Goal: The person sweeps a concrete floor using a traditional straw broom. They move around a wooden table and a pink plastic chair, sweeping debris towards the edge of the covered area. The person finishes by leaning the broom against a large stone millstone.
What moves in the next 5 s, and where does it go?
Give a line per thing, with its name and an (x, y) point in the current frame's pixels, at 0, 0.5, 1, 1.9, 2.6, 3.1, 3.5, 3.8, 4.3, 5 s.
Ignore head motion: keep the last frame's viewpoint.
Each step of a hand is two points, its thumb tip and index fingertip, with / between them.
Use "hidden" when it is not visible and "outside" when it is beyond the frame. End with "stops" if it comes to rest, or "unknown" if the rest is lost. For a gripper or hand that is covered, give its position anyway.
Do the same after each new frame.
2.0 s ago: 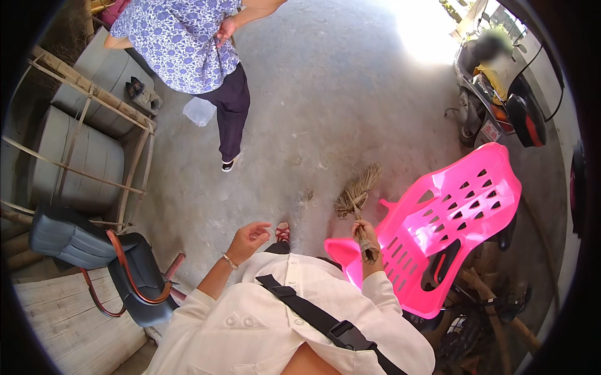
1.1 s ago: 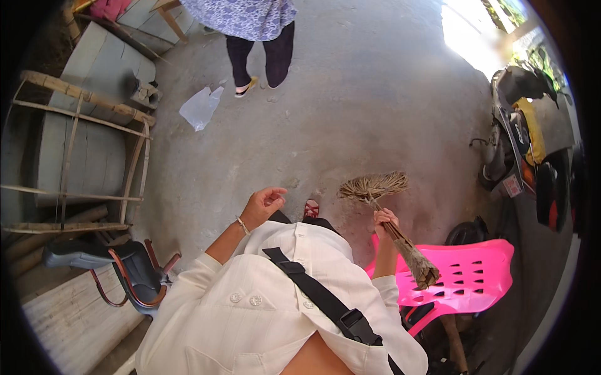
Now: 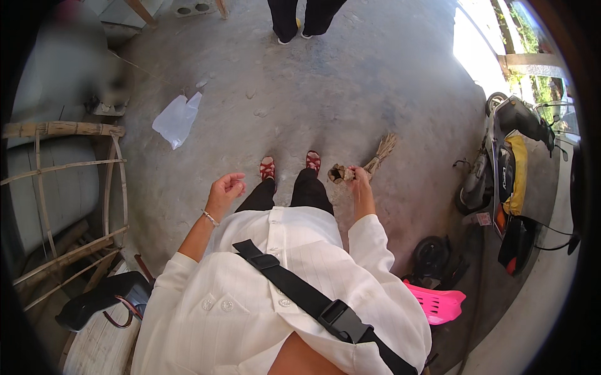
straw broom: (368, 168) (350, 104) (355, 89) (236, 159) (239, 130) (239, 112) (279, 63) (306, 31) (276, 23) outside
left hand: (241, 185)/(244, 178) (273, 160)/(276, 153) (279, 153)/(278, 146) (251, 209)/(248, 202) (230, 225)/(227, 219) (236, 198)/(234, 192) (258, 161)/(254, 155) (280, 112)/(278, 109) (313, 14)/(316, 17) outside/(322, 3)
right hand: (350, 165)/(350, 166) (349, 106)/(353, 110) (337, 94)/(339, 95) (256, 155)/(265, 149) (253, 127)/(260, 126) (251, 118)/(259, 115) (295, 59)/(299, 59) (304, 42)/(309, 41) (260, 59)/(261, 59) (302, 15)/(303, 16)

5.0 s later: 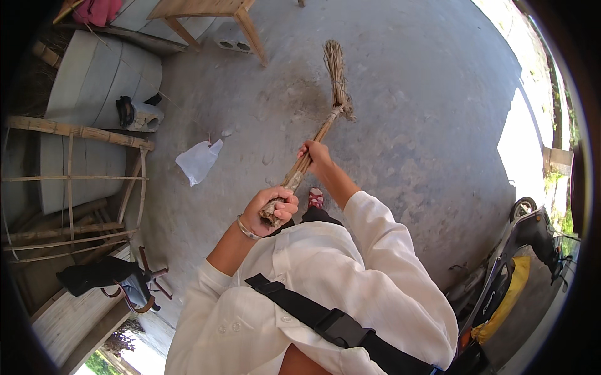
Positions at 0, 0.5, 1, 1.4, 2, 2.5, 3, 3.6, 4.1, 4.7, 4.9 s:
straw broom: (326, 127) (321, 134) (302, 53) (349, 47) (359, 13) (340, 11) outside outside outside outside outside
left hand: (287, 193)/(288, 194) (238, 133)/(258, 133) (243, 50)/(259, 52) (289, 34)/(305, 43) outside outside outside outside outside outside outside
right hand: (304, 143)/(305, 145) (289, 136)/(289, 137) (285, 64)/(287, 66) (330, 61)/(332, 63) (337, 25)/(339, 27) (313, 22)/(315, 22) outside (335, 5)/(336, 5) outside outside outside

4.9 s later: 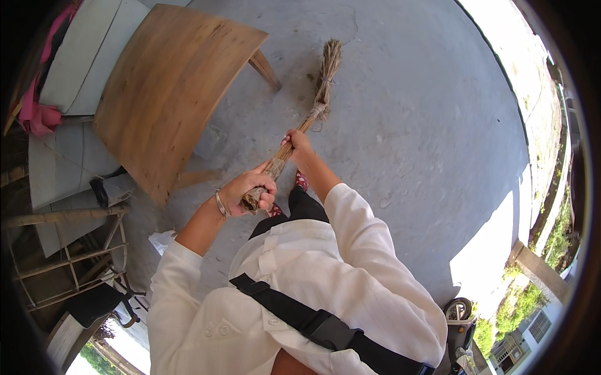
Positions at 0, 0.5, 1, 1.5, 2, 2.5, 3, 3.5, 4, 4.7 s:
straw broom: (308, 123) (304, 158) (315, 196) (304, 230) (312, 220) (379, 144) (382, 111) (393, 103) (404, 64) (382, 67)
left hand: (271, 186)/(281, 166) (265, 229)/(273, 203) (256, 262)/(274, 253) (253, 275)/(257, 270) (268, 263)/(270, 257) (333, 215)/(334, 208) (337, 191)/(337, 183) (329, 153)/(329, 147) (378, 125)/(375, 120) (423, 66)/(426, 68)
right hand: (288, 134)/(288, 134) (286, 168)/(288, 168) (297, 203)/(300, 203) (326, 246)/(334, 248) (339, 225)/(337, 231) (397, 147)/(393, 155) (402, 112)/(401, 120) (417, 117)/(423, 119) (422, 70)/(425, 69) (366, 85)/(372, 85)

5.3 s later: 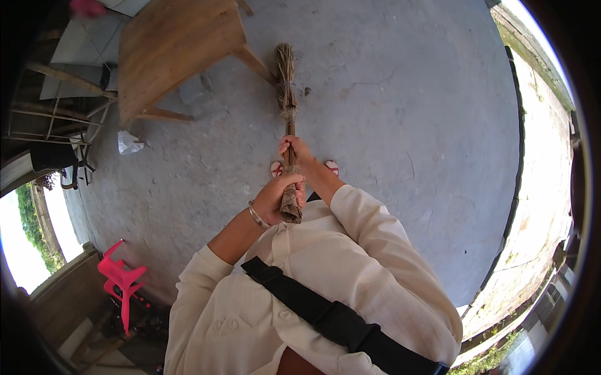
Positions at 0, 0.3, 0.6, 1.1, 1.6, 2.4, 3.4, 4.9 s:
straw broom: (290, 128) (299, 126) (294, 123) (299, 121) (303, 119) (283, 127) (275, 132) (275, 141)
left hand: (300, 178)/(307, 179) (296, 178)/(299, 178) (301, 182)/(304, 182) (295, 187)/(298, 186) (301, 182)/(303, 186) (262, 188)/(271, 187) (257, 191)/(265, 191) (251, 200)/(260, 201)
right hand: (284, 139)/(287, 141) (289, 136)/(292, 138) (287, 136)/(289, 139) (288, 138)/(291, 139) (293, 129)/(296, 132) (281, 144)/(284, 142) (282, 147)/(282, 151) (274, 155)/(274, 159)

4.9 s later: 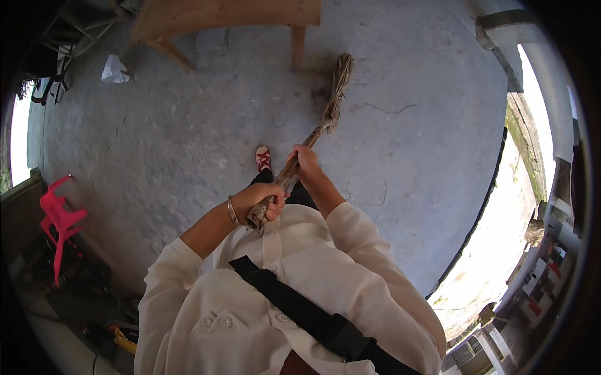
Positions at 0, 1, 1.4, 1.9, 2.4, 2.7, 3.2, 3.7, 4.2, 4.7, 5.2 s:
straw broom: (314, 137) (311, 130) (324, 126) (335, 132) (330, 147) (338, 135) (346, 139) (345, 152) (354, 141) (372, 102) (376, 83)
left hand: (281, 192)/(287, 195) (285, 207)/(289, 205) (295, 197)/(300, 194) (295, 207)/(302, 204) (288, 215)/(295, 213) (298, 218)/(304, 214) (305, 205)/(313, 202) (309, 217)/(318, 218) (342, 199)/(350, 200) (340, 149)/(346, 151) (353, 109)/(357, 113)
right hand: (294, 146)/(294, 151) (281, 147)/(282, 152) (296, 141)/(297, 145) (300, 152)/(300, 155) (292, 162)/(293, 164) (299, 159)/(300, 162) (309, 151)/(310, 153) (308, 162)/(306, 164) (322, 143)/(325, 147) (328, 114)/(329, 116) (337, 93)/(339, 95)

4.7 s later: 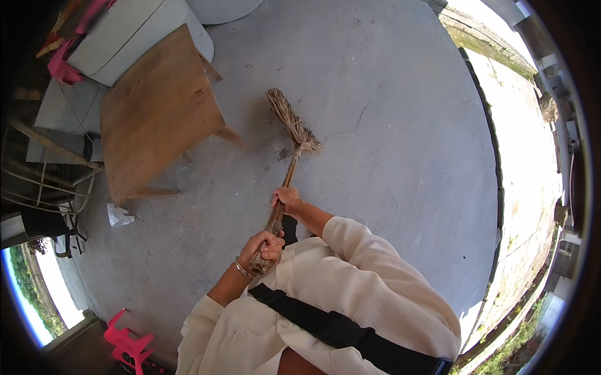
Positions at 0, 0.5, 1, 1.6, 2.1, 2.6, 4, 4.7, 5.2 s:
straw broom: (292, 166) (283, 150) (312, 151) (345, 131) (389, 132) (400, 145) (393, 142) (264, 65) (255, 50)
left hand: (272, 236)/(278, 235) (256, 207)/(263, 206) (317, 194)/(318, 197) (346, 172)/(347, 175) (365, 157)/(373, 160) (407, 161)/(406, 166) (391, 165)/(389, 170) (265, 74)/(263, 78) (250, 51)/(252, 53)
right hand: (275, 192)/(276, 194) (269, 172)/(270, 174) (295, 169)/(297, 171) (316, 145)/(318, 146) (352, 145)/(353, 144) (378, 148)/(380, 150) (363, 150)/(366, 150) (253, 91)/(258, 93) (255, 74)/(257, 74)

